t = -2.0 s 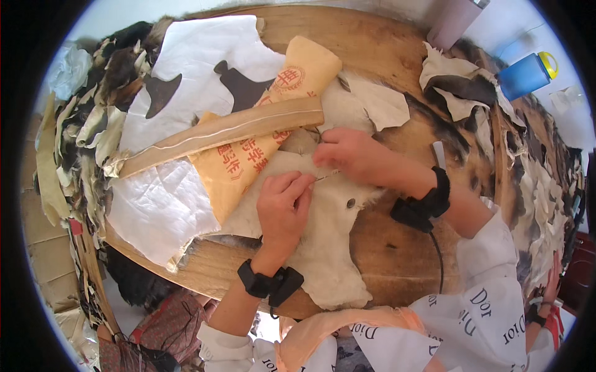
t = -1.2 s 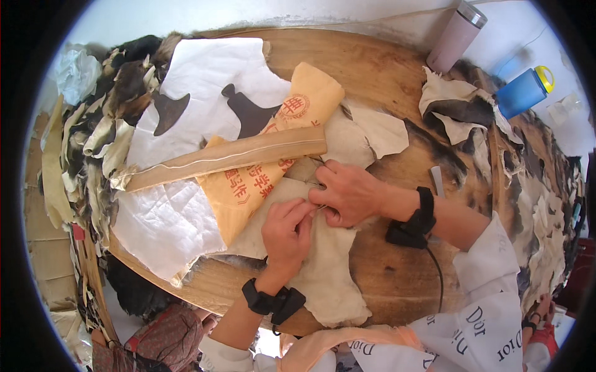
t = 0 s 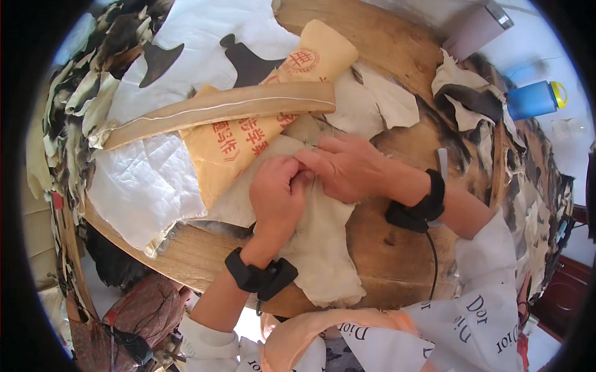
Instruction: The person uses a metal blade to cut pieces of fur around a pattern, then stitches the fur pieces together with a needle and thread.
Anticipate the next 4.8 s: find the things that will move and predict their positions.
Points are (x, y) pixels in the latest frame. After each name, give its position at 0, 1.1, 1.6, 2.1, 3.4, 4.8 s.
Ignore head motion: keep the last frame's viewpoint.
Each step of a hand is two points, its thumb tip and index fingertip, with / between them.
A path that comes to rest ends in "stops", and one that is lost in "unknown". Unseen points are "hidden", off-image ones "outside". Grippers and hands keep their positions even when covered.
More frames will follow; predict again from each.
needle with white thread: hidden (397, 164) (402, 190) (332, 172) (415, 243) (340, 261)
left hand: (305, 173)/(306, 167) (309, 172)/(317, 160) (311, 179)/(318, 167) (312, 173)/(320, 158) (310, 159)/(308, 151) (340, 256)/(357, 245)
right hand: (322, 176)/(303, 155) (531, 151)/(522, 132) (493, 199)/(497, 191) (343, 179)/(348, 172) (450, 263)/(455, 265) (352, 239)/(350, 237)

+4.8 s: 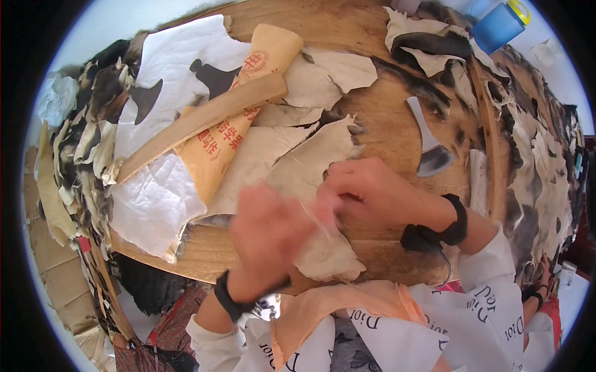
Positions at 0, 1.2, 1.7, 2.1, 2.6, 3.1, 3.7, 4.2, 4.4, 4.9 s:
needle with white thread: (321, 224) (409, 199) (308, 180) (365, 168) (328, 202) (414, 198) (487, 246) (355, 199) hidden hidden
large cream fur piece: (303, 177) (303, 177) (303, 177) (303, 177) (303, 177) (303, 177) (303, 177) (305, 209) (298, 216) (291, 216)
left hand: (319, 219)/(326, 203) (283, 147)/(283, 145) (298, 168)/(294, 163) (291, 151)/(288, 150) (344, 220)/(339, 211) (286, 149)/(285, 147) (317, 137)/(314, 144) (268, 205)/(258, 210) (266, 215)/(260, 223) (260, 214)/(253, 223)
right hand: (332, 203)/(328, 201) (541, 275)/(538, 272) (344, 201)/(338, 202) (405, 171)/(402, 172) (354, 189)/(347, 187) (483, 234)/(481, 229) (535, 239)/(532, 234) (302, 162)/(305, 157) (306, 166)/(306, 159) (309, 160)/(307, 154)

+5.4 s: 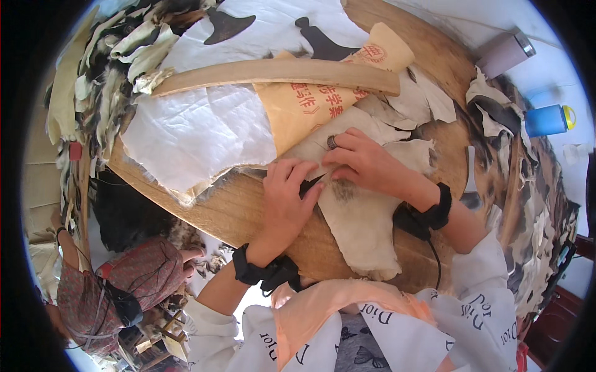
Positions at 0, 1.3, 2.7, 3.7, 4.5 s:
needle with white thread: hidden (325, 175) (417, 178) (372, 209) (322, 181)
large cream fur piece: (361, 206) (353, 205) (359, 195) (367, 195) (378, 174)
left hand: (318, 186)/(313, 167) (314, 178)/(315, 170) (311, 178)/(320, 164) (314, 188)/(320, 169) (321, 173)/(321, 160)
right hand: (338, 177)/(334, 165) (330, 173)/(329, 152) (549, 171)/(555, 160) (417, 246)/(429, 239) (352, 209)/(350, 206)

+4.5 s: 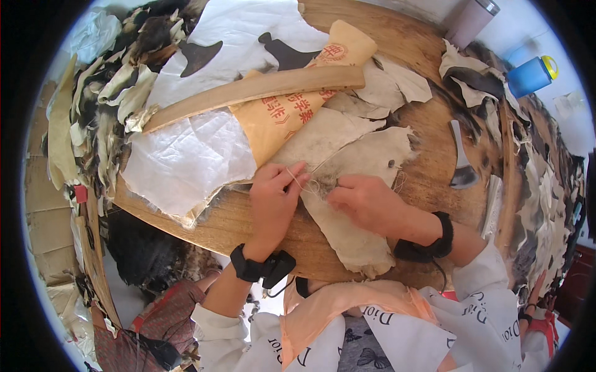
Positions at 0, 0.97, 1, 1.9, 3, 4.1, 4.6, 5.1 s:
metal fur-cutting blade: (463, 163) (463, 163) (463, 163) (463, 163) (463, 163) (371, 75) (398, 121) (432, 122)
needle with white thread: (311, 185) (316, 214) (304, 204) (393, 219) (523, 179) stops
long wooden strip: (251, 88) (251, 88) (251, 88) (251, 88) (251, 88) (254, 91) (265, 114) (264, 107)
white and orange pattern sheet: (230, 73) (230, 73) (230, 73) (230, 73) (230, 73) (232, 77) (281, 93) (277, 91)
large cream fur piece: (356, 167) (357, 184) stops
left hand: (305, 178)/(303, 165) (320, 207)/(319, 194) (319, 207)/(318, 192) (318, 188)/(316, 186) (230, 132)/(214, 113) (245, 141)/(273, 140) (360, 237)/(369, 195) (385, 218)/(385, 190)
right hand: (341, 207)/(338, 204) (346, 213)/(338, 214) (344, 213)/(337, 213) (461, 249)/(458, 249) (497, 177)/(502, 171) (360, 89)/(360, 51) (379, 135)/(377, 88) (416, 133)/(416, 114)

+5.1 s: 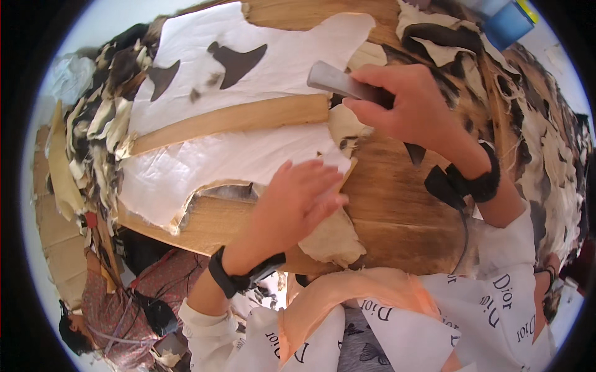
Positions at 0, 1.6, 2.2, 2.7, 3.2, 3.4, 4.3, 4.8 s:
metal fur-cutting blade: (361, 91) (304, 141) (306, 136) (313, 143) (317, 145) (315, 150) (327, 167) (307, 148)
large cream fur piece: (335, 223) (326, 207) (329, 206) (329, 210) (333, 215) (334, 216) (335, 225) (335, 225)
small cream and black fur scrap: hidden hidden hidden hidden (342, 142) (345, 136) (401, 122) (430, 154)
left hand: (339, 206)/(338, 175) (320, 141)/(321, 138) (324, 137)/(323, 133) (331, 144)/(325, 139) (335, 142)/(328, 143) (335, 148)/(327, 150) (345, 163)/(334, 153) (325, 154)/(327, 144)
right hand: (356, 107)/(352, 86) (342, 118)/(339, 108) (338, 119)/(337, 118) (343, 116)/(340, 114) (355, 123)/(356, 122) (356, 114)/(356, 112) (427, 112)/(424, 93) (305, 158)/(300, 135)

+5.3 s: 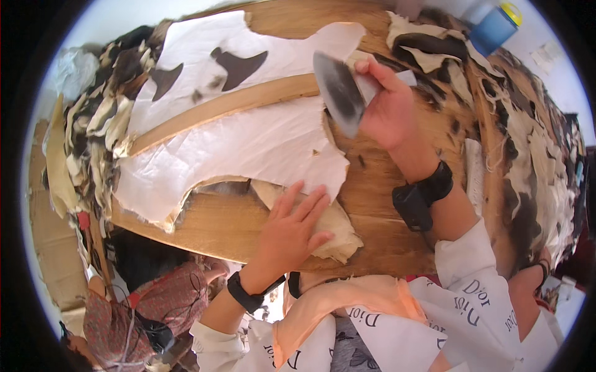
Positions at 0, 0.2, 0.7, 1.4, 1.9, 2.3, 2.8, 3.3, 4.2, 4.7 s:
metal fur-cutting blade: (352, 91) (330, 130) (337, 170) (329, 182) (278, 164) (269, 162) (282, 68) (303, 89) (322, 147) (296, 179)
long wooden strip: (222, 105) (222, 105) (222, 105) (222, 105) (222, 105) (222, 105) (222, 105) (225, 109) (246, 110) (246, 110)
white and orange pattern sheet: (233, 91) (233, 91) (233, 91) (233, 91) (233, 91) (233, 91) (233, 91) (231, 126) (241, 95) (241, 95)
large cream fur piece: (331, 216) (331, 216) (290, 205) (283, 201) (325, 200) (325, 200) (325, 200) (325, 200) (325, 200) (330, 161)
pointed cream fur scrap: hidden hidden (314, 215) (308, 209) (285, 217) (210, 242) (175, 147) stops
left hand: (327, 234)/(325, 198) (336, 239)/(329, 200) (349, 239)/(338, 220) (321, 229)/(328, 214) (267, 242)/(272, 222) (175, 248)/(175, 236) (260, 198)/(252, 157) (292, 188)/(304, 173) (317, 171)/(325, 138) (314, 192)/(317, 184)
right hand: (375, 59)/(364, 64) (324, 110)/(316, 115) (320, 194)/(313, 194) (317, 202)/(311, 198) (272, 186)/(269, 184) (259, 182)/(253, 180) (282, 86)/(288, 86) (306, 100)/(296, 78) (325, 157)/(335, 134) (333, 212)/(338, 205)

